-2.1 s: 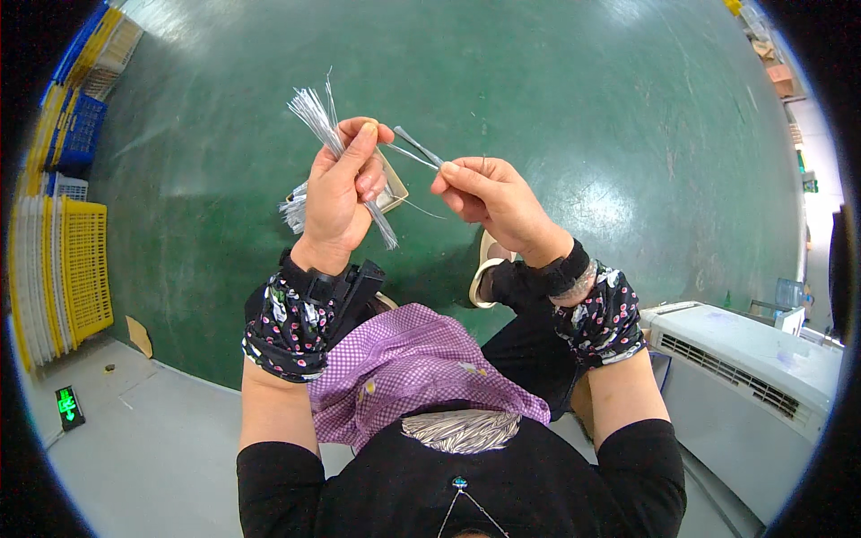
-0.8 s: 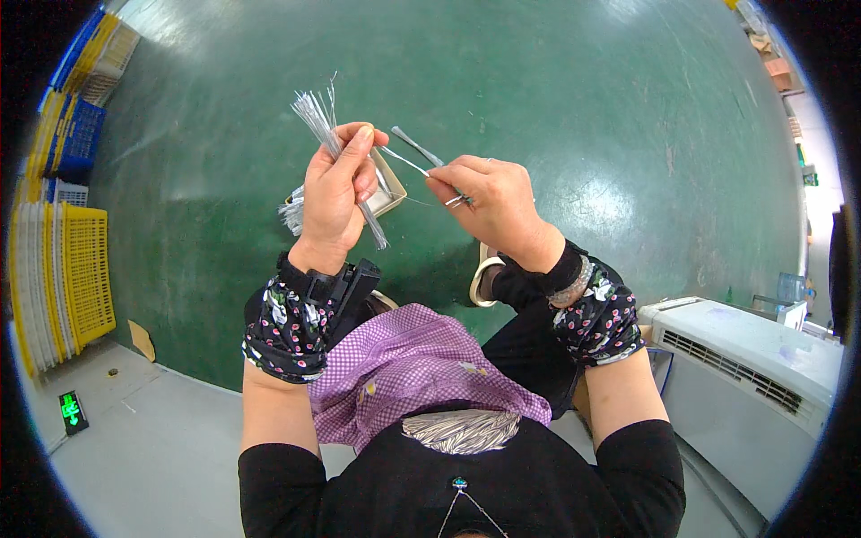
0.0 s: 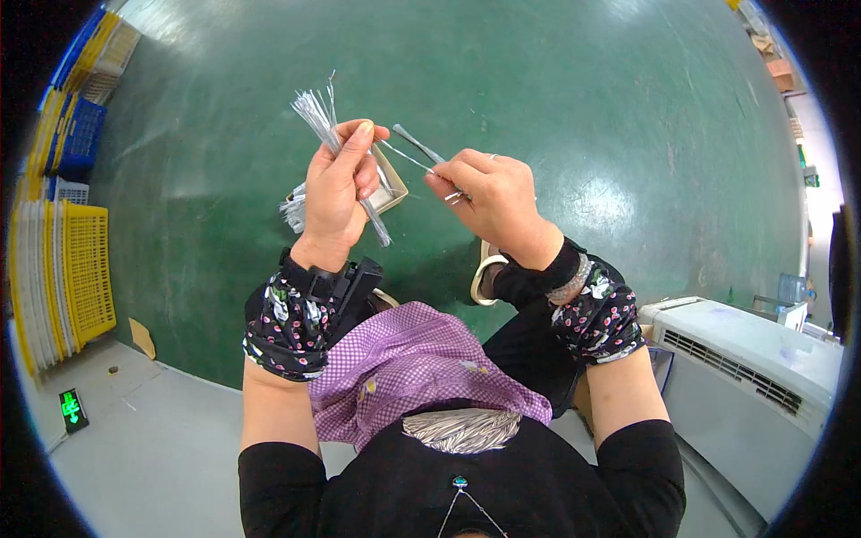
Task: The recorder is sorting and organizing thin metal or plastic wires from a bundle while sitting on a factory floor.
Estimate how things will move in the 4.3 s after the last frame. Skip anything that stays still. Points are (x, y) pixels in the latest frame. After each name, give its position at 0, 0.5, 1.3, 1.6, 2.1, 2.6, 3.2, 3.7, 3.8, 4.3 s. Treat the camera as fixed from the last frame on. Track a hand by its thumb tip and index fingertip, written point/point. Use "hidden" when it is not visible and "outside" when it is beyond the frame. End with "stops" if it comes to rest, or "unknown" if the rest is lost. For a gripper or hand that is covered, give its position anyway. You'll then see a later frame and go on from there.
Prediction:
bundle of thin silver wires: (343, 160) (335, 166) (337, 165) (341, 164) (330, 169) (380, 177) (393, 183) (385, 175) (381, 172) (411, 155)
twisted silver tie wire: (420, 165) (415, 162) (419, 171) (423, 172) (427, 185) (425, 179) (451, 168) (417, 189) (413, 186) (433, 161)
left hand: (358, 129)/(371, 127) (349, 132)/(363, 131) (352, 133)/(365, 131) (356, 135)/(370, 131) (341, 140)/(351, 136) (419, 171)/(420, 171) (380, 140)/(419, 146) (374, 137)/(399, 136) (372, 136)/(399, 136) (421, 186)/(424, 144)
right hand: (438, 179)/(444, 176) (434, 176)/(431, 194) (432, 181)/(434, 190) (436, 186)/(441, 181) (441, 183)/(432, 205) (429, 189)/(413, 171) (467, 133)/(443, 140) (419, 196)/(429, 191) (422, 192)/(429, 188) (442, 161)/(442, 158)

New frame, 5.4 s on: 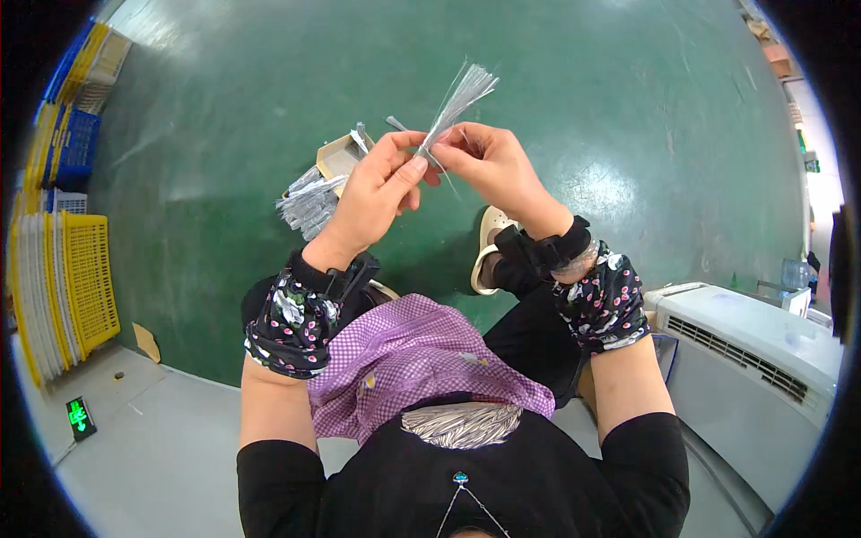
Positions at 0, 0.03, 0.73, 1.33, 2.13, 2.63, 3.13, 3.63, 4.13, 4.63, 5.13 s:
bundle of thin silver wires: (426, 145) (426, 145) (423, 148) (440, 171) (392, 146) (380, 140) (388, 146) (383, 144) (296, 138) (343, 126) (332, 116)
twisted silver tie wire: (439, 157) (438, 157) (437, 153) (483, 116) (513, 111) (473, 135) (458, 111) (425, 145) (456, 136) (406, 120) (397, 128)
left hand: (422, 160)/(430, 143) (421, 159)/(430, 144) (416, 155)/(433, 152) (426, 180)/(440, 195) (390, 150)/(412, 150) (401, 143)/(416, 143) (414, 152)/(421, 158) (412, 148)/(412, 151) (333, 127)/(341, 133) (378, 122)/(384, 116) (370, 111)/(377, 100)
right hand: (439, 149)/(436, 154) (440, 149)/(438, 153) (451, 130)/(452, 136) (505, 92)/(493, 92) (544, 79)/(536, 78) (497, 93)/(486, 94) (459, 120)/(452, 124) (443, 145)/(435, 150) (478, 144)/(468, 149) (447, 131)/(432, 145) (432, 144)/(418, 160)

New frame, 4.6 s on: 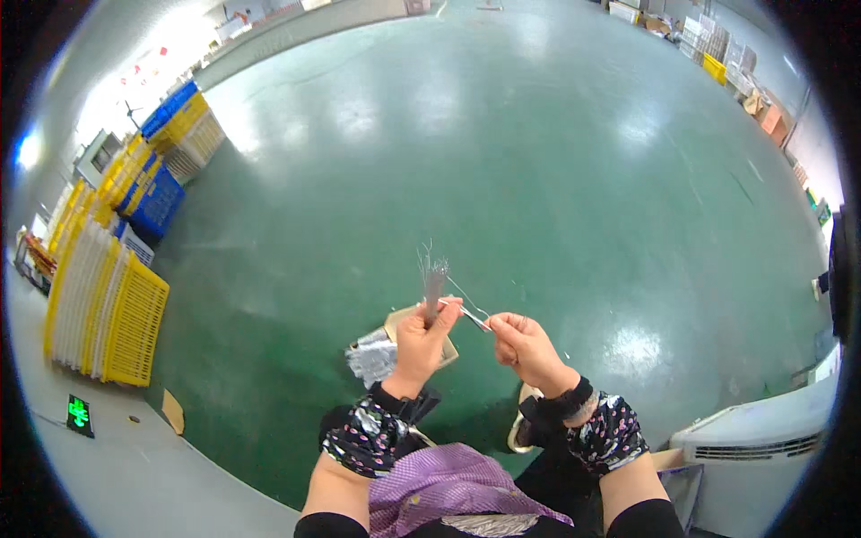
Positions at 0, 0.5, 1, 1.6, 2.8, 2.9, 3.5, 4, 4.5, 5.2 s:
bundle of thin silver wires: (430, 307) (423, 298) (421, 301) hidden (466, 321) (466, 322) (465, 330) (472, 334) (473, 341) (467, 344)
twisted silver tie wire: (471, 308) (465, 312) (472, 317) (449, 316) (482, 378) (483, 379) (486, 359) (493, 340) (494, 325) (512, 326)
right hand: (497, 317)/(486, 326) (486, 324)/(476, 335) (483, 334)/(481, 340) (484, 342)/(481, 358) (495, 322)/(485, 324) (496, 321)/(486, 323) (515, 301)/(505, 303) (533, 283)/(525, 282) (547, 280)/(536, 277) (567, 271)/(553, 269)

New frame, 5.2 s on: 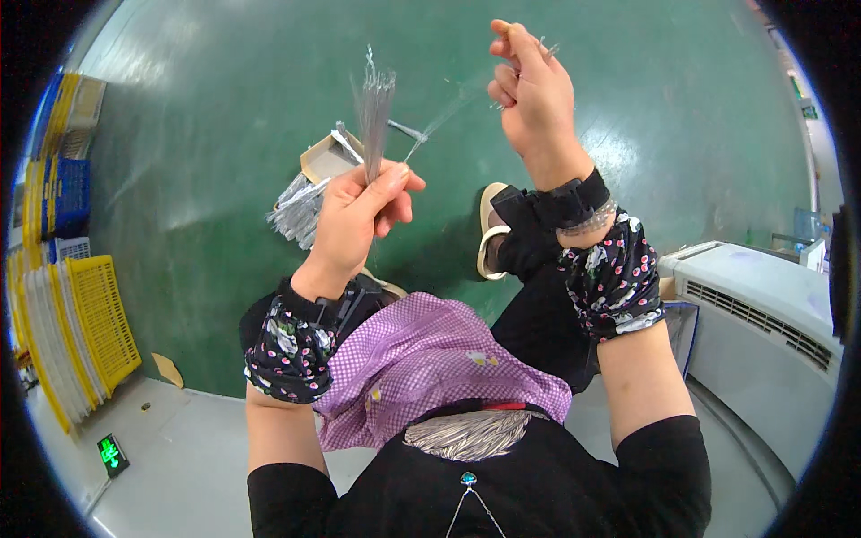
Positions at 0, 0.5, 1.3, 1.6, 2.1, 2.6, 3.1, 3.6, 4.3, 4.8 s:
bundle of thin silver wires: (373, 161) (365, 159) (369, 156) (363, 148) (376, 153) (366, 144) (363, 145) (355, 141) stops
twisted silver tie wire: (441, 118) (442, 83) (446, 99) (428, 142) (419, 141) (404, 119) (405, 118) (403, 109) (403, 104) (406, 102)
left hand: (396, 166)/(415, 186) (391, 161)/(411, 175) (391, 172)/(405, 183) (397, 157)/(406, 162) (408, 164)/(413, 171) (401, 149)/(405, 153) (402, 157)/(401, 158) (397, 151)/(396, 155) unknown
right hand: (519, 28)/(495, 30) (470, 49)/(450, 50) (481, 38)/(464, 39) (439, 72)/(424, 80) (427, 79)/(418, 90) (408, 110)/(403, 113) (421, 90)/(418, 94) (430, 86)/(424, 90) (424, 86)/(419, 74) (413, 97)/(414, 104)

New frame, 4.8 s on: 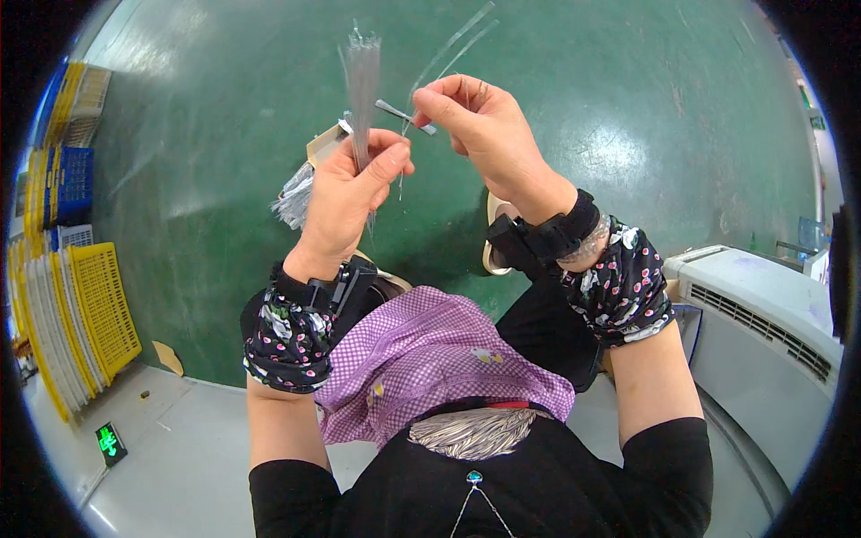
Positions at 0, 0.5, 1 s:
right hand: (421, 96)/(422, 102) (420, 103)/(416, 99) (422, 97)/(407, 89)

